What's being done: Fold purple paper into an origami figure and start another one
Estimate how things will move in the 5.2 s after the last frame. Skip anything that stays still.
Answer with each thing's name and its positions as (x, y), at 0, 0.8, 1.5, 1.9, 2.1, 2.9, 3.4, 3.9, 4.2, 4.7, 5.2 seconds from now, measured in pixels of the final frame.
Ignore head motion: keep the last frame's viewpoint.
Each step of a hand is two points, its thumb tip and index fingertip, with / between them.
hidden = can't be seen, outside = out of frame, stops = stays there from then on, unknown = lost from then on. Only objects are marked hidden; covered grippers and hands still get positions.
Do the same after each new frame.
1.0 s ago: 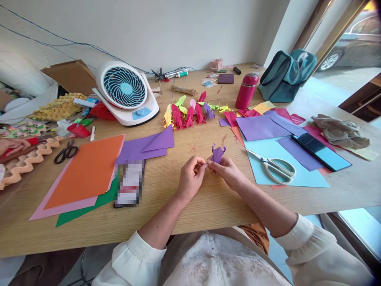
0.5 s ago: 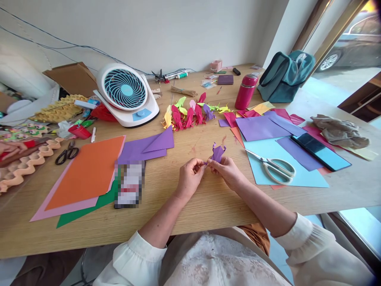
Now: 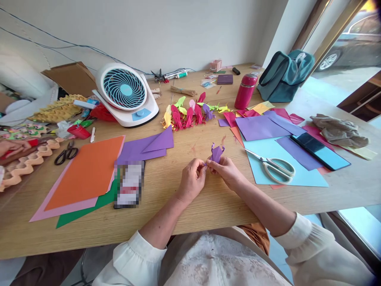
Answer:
purple origami frog: (217, 154) (215, 155) (207, 164) (204, 159) (204, 159) (204, 160) (205, 158) (205, 157) (206, 157) (211, 158) (211, 158)
left hand: (205, 167)/(204, 171) (206, 166)/(206, 163) (206, 172)/(205, 165) (201, 169)/(202, 162) (201, 169)/(201, 162) (197, 175)/(198, 171) (199, 173)/(200, 170) (196, 172)/(201, 168) (199, 171)/(202, 169) stops
right hand: (206, 160)/(210, 167) (206, 160)/(211, 169) (205, 162)/(209, 172) (214, 162)/(213, 164) (214, 167)/(212, 168) (216, 171)/(213, 169) (223, 165)/(213, 167) (221, 168)/(212, 169) (221, 167)/(213, 170) (221, 165)/(220, 165) (220, 169)/(220, 170)

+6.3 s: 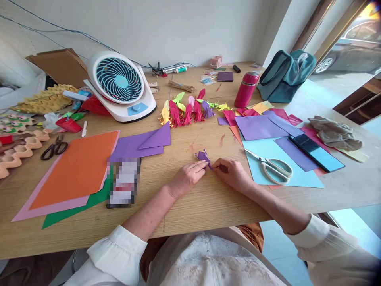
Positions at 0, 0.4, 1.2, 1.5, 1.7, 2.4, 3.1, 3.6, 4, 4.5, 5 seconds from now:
purple origami frog: (203, 157) (202, 156) (203, 160) (203, 160) (204, 160) (204, 159) (204, 159) (201, 151) (200, 150) (199, 148) (200, 146)
left hand: (202, 172)/(208, 170) (202, 171)/(207, 171) (200, 172)/(207, 168) (200, 173)/(203, 175) (200, 174)/(203, 175) (194, 181)/(202, 173) (198, 184)/(202, 169) (198, 175)/(202, 161) (196, 170)/(201, 157) stops
right hand: (217, 169)/(213, 170) (218, 166)/(213, 169) (219, 173)/(214, 174) (219, 173)/(213, 173) (219, 173)/(213, 174) (222, 175)/(210, 170) (221, 176)/(212, 168) (215, 167)/(209, 157) (211, 167)/(207, 155) stops

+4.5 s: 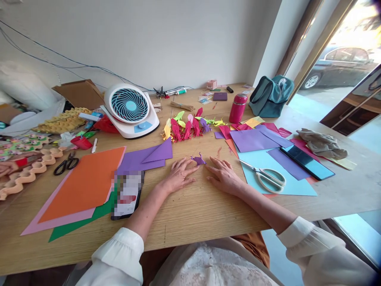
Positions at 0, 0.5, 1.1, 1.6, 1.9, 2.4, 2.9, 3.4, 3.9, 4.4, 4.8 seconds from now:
purple origami frog: (198, 160) (199, 158) (198, 161) (198, 170) (199, 171) (194, 173) (194, 156) (191, 155) stops
left hand: (196, 180)/(200, 168) (195, 178)/(199, 167) (194, 177)/(198, 167) (195, 175)/(195, 171) (195, 176)/(200, 168) (191, 172)/(191, 165) (185, 163)/(184, 160) (186, 164)/(187, 158) (188, 165)/(188, 163) (187, 163)/(188, 163) (188, 160)/(190, 159)
right hand: (208, 177)/(206, 166) (207, 178)/(206, 166) (207, 182)/(204, 167) (211, 176)/(206, 168) (208, 174)/(200, 170) (199, 178)/(194, 177) (195, 157)/(197, 159) (203, 151)/(202, 146) (201, 159)/(199, 156) (197, 157)/(197, 156) (195, 155)/(195, 153)

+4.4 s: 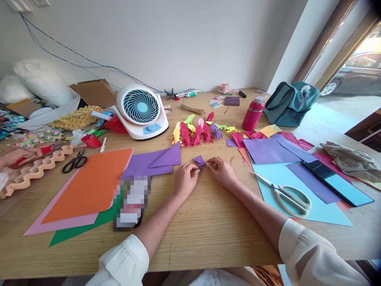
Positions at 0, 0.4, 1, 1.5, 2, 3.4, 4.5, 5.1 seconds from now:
purple origami frog: (200, 161) (199, 162) (200, 161) (199, 164) (205, 168) (208, 172) (205, 176) (205, 178)
left hand: (196, 171)/(198, 171) (197, 168)/(199, 167) (193, 162)/(192, 162) (194, 163)/(192, 159) (198, 167)/(198, 163) (201, 165)/(201, 167) (202, 168)/(200, 169) (200, 172)/(202, 169)
right hand: (208, 165)/(207, 164) (206, 163)/(205, 160) (204, 165)/(203, 161) (203, 169)/(202, 160) (206, 162)/(202, 155) (205, 161)/(206, 164) stops

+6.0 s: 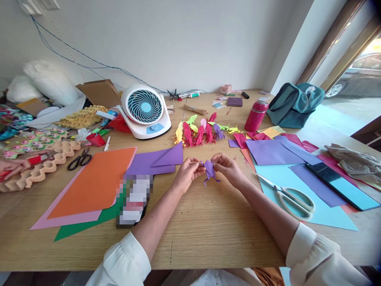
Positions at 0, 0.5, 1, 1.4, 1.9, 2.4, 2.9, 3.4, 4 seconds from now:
purple origami frog: (209, 169) (209, 170) (210, 175) (210, 176) (209, 169) (207, 169) (208, 163) (208, 162) (207, 159)
left hand: (202, 162)/(198, 162) (205, 166)/(203, 163) (206, 169)/(204, 169) (205, 170)/(204, 173) (198, 167)/(200, 163) (206, 178)/(206, 175) (200, 172)/(204, 166) (203, 173)/(206, 170) (203, 173)/(207, 168)
right hand: (212, 163)/(213, 161) (212, 164)/(212, 162) (213, 167)/(213, 167) (212, 167)/(212, 168) (214, 162)/(215, 157) (212, 171)/(210, 166) (217, 165)/(216, 164) (212, 167)/(214, 171) (211, 167)/(212, 169)

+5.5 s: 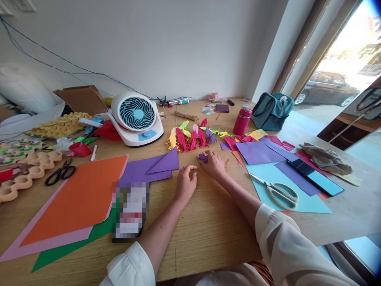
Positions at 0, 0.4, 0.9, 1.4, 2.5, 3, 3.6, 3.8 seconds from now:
purple origami frog: (203, 157) (202, 158) (199, 154) (202, 153) (202, 154) (201, 165) (206, 168) (206, 165)
left hand: (193, 174)/(197, 170) (193, 175)/(197, 170) (190, 172)/(194, 167) (169, 162)/(159, 155) (169, 163)/(163, 153) (190, 168)/(189, 159) (190, 172)/(195, 163) (194, 165)/(193, 157)
right hand: (201, 162)/(205, 153) (205, 161)/(204, 153) (203, 154)/(202, 145) (221, 173)/(218, 168) (210, 159)/(207, 154) (204, 160)/(200, 155) (205, 170)/(201, 166) (208, 162)/(204, 164)

